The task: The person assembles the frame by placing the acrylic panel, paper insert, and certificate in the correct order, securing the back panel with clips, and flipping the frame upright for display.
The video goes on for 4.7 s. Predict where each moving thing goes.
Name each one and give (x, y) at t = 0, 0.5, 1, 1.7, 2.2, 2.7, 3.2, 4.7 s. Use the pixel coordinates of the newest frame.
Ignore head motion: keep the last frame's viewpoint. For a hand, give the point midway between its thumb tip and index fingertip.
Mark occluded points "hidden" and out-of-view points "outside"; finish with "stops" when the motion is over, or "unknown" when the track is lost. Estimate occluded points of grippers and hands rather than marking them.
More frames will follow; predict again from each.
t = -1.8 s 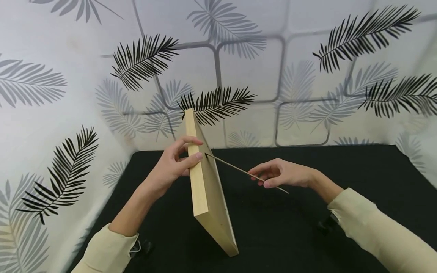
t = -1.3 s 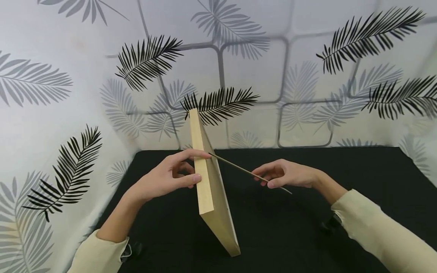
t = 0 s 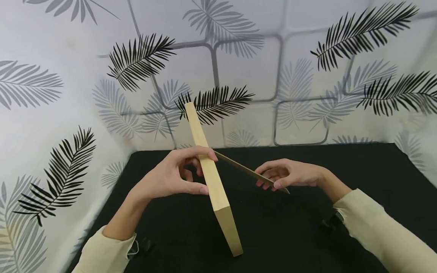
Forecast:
wooden picture frame with certificate: (213, 180) (214, 182) (212, 183) (212, 182) (211, 181) (209, 183) (209, 184) (214, 169)
left hand: (213, 170) (216, 165) (220, 161) (223, 157) (227, 156) (225, 158) (225, 157) (229, 141)
right hand: (261, 177) (264, 172) (266, 171) (270, 168) (266, 171) (263, 172) (263, 175) (249, 154)

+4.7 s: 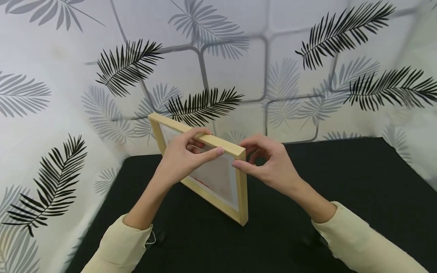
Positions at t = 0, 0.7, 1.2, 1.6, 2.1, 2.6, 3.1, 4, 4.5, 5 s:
wooden picture frame with certificate: (203, 170) (211, 165) (220, 163) (227, 161) (234, 158) (233, 160) (233, 161) (234, 162) (234, 159) (235, 155)
right hand: (237, 154) (244, 143) (268, 128) (281, 118) (291, 112) (290, 116) (290, 125) (289, 128) (287, 125) (289, 122)

